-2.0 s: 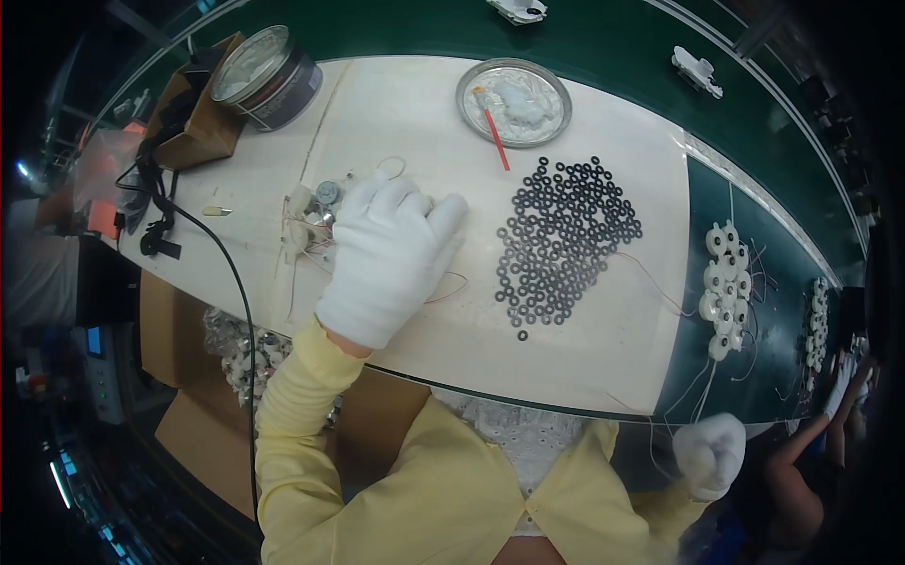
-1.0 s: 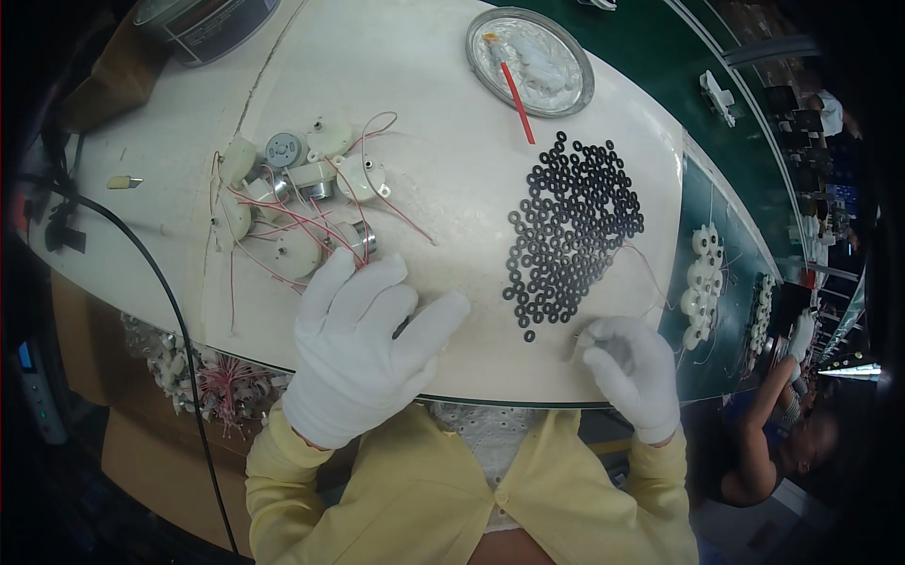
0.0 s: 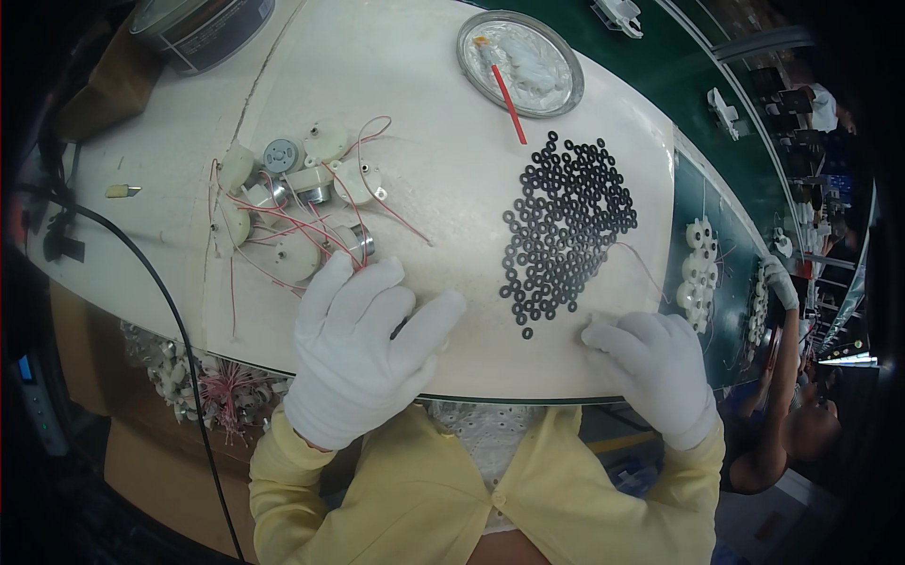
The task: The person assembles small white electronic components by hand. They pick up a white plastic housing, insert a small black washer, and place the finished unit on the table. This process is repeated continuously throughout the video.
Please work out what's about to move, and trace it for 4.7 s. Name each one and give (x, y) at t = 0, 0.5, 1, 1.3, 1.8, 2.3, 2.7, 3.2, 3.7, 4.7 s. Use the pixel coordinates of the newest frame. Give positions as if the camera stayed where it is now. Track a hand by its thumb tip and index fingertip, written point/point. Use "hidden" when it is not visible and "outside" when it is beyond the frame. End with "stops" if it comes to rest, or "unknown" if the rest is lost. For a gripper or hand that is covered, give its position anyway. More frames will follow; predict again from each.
white geared motor with wires: (593, 332) (608, 325) (618, 318) (606, 318) (579, 321) (603, 326) (599, 334) (589, 337) (586, 319) (579, 313)
left hand: (418, 338)/(450, 304) (415, 333)/(445, 301) (404, 330)/(433, 295) (404, 331)/(430, 295) unknown
right hand: (599, 355)/(592, 337) (614, 330)/(614, 302) (635, 324)/(641, 297) (596, 334)/(615, 297) (565, 336)/(588, 300) (607, 352)/(600, 321) (582, 344)/(598, 309) (585, 346)/(586, 311) (593, 326)/(592, 298) (583, 325)/(584, 300)

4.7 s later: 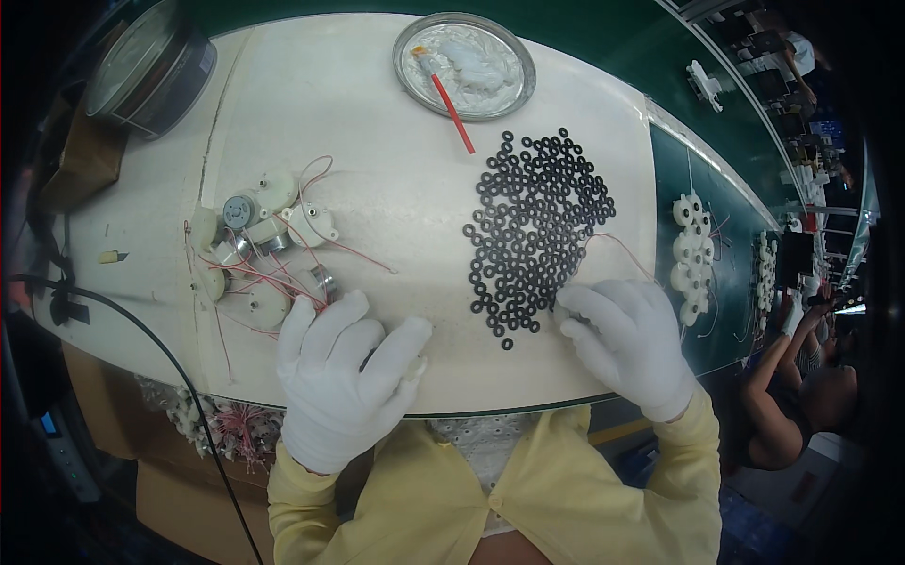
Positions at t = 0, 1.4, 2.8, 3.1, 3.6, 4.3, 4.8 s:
white geared motor with wires: (564, 314) (689, 314) stops
white geared motor with wires: hidden (392, 363) hidden hidden hidden (540, 370) (508, 367)
left hand: (402, 362)/(412, 327) (376, 356)/(391, 318) (467, 438)/(488, 445) (590, 413)/(622, 402) (313, 220)/(302, 205) (382, 303)/(406, 262) (390, 312)/(413, 264)
right hand: (570, 325)/(566, 300) (616, 329)/(640, 289) (701, 427)/(700, 386) (619, 370)/(528, 409) (582, 348)/(605, 321) (554, 379)/(543, 350) (525, 385)/(506, 368)

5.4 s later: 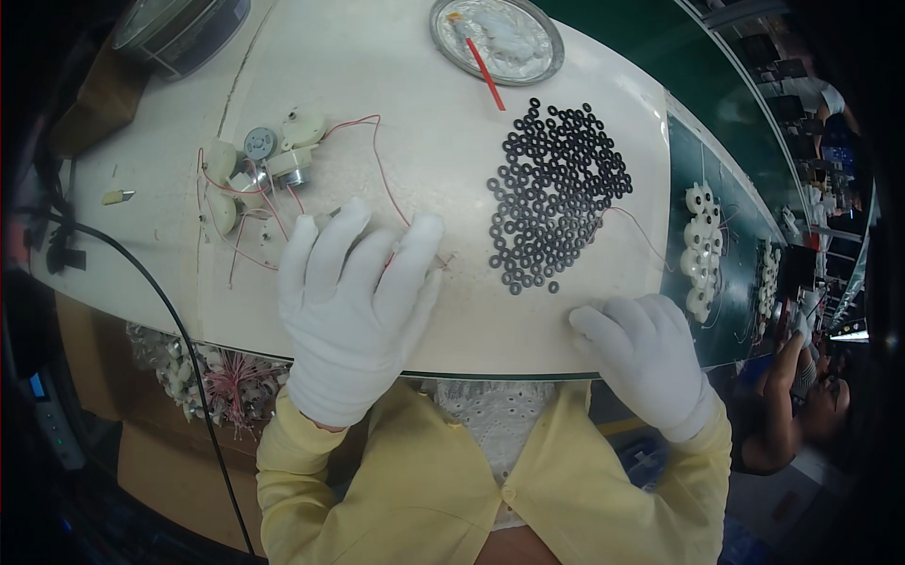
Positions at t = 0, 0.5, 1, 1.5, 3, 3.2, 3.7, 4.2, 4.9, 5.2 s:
white geared motor with wires: (584, 333) (624, 319) (694, 293) (712, 304) hidden hidden hidden hidden hidden hidden
white geared motor with wires: hidden (404, 273) (386, 276) (382, 311) (523, 362) (660, 410) (612, 415) (678, 417) (609, 294) (598, 302)
white geared motor with round metal back: (259, 143) (259, 143) (259, 143) (259, 143) (290, 168) (390, 228) (336, 207) stops
white geared motor with wires: (290, 167) (290, 167) (290, 167) (290, 167) (326, 188) (434, 215) (445, 226) (394, 203) (391, 184) (391, 184)
white geared motor with wires: hidden hidden hidden hidden (262, 200) (338, 256) (336, 248) (329, 257) (319, 268) (311, 256)
small black washer: (581, 321) (625, 317) hidden hidden hidden hidden hidden hidden hidden hidden
left hand: (414, 275)/(424, 221) (396, 276)/(405, 218) (379, 283)/(385, 230) (393, 312)/(375, 265) (445, 337)/(426, 287) (317, 94)/(288, 52) (339, 107)/(309, 81) (399, 239)/(428, 207) (358, 320)/(360, 265) (337, 320)/(332, 266)
right hand: (592, 337)/(586, 315) (645, 327)/(653, 294) (661, 306)/(675, 285) (658, 347)/(684, 317) (529, 351)/(463, 304) (686, 398)/(607, 330) (633, 450)/(574, 348) (680, 424)/(636, 349) (606, 321)/(613, 279) (616, 326)/(607, 291)

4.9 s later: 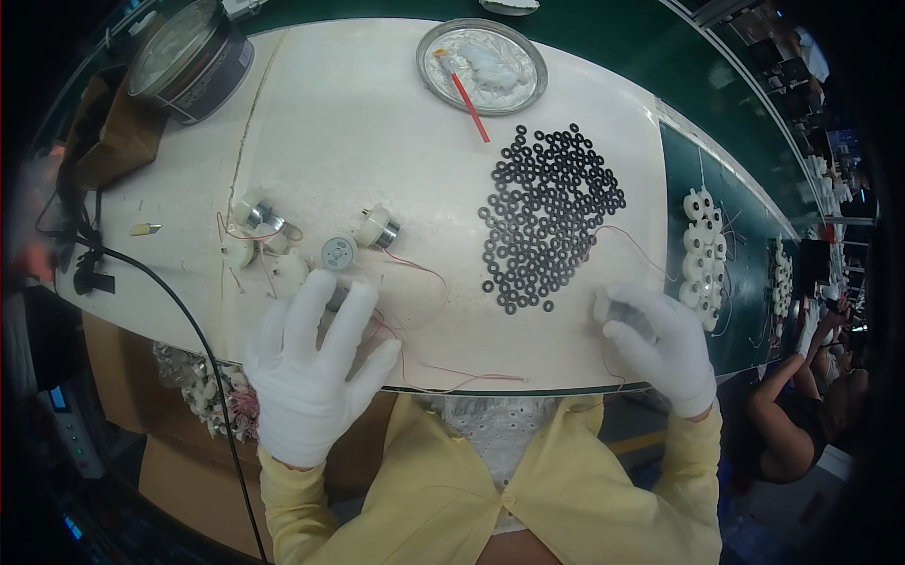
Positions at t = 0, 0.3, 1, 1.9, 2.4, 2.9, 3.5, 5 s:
white geared motor with wires: (608, 308) (597, 316) (579, 324) (583, 321) (578, 322) (668, 335) hidden (708, 224)
small black washer: (547, 307) (547, 307) (547, 307) (566, 314) (621, 322) (673, 329) hidden (712, 218)
left hand: (368, 342)/(365, 291) (347, 341)/(339, 293) (401, 327)/(389, 290) (403, 387)/(423, 352) (393, 384)/(421, 353) (380, 376)/(407, 345) (369, 362)/(388, 338) (375, 345)/(378, 324)
right hand: (607, 334)/(612, 293) (616, 339)/(604, 305) (586, 337)/(576, 293) (590, 337)/(577, 310) (589, 333)/(579, 313) (692, 311)/(640, 310) (783, 344)/(751, 362) (718, 213)/(703, 211)

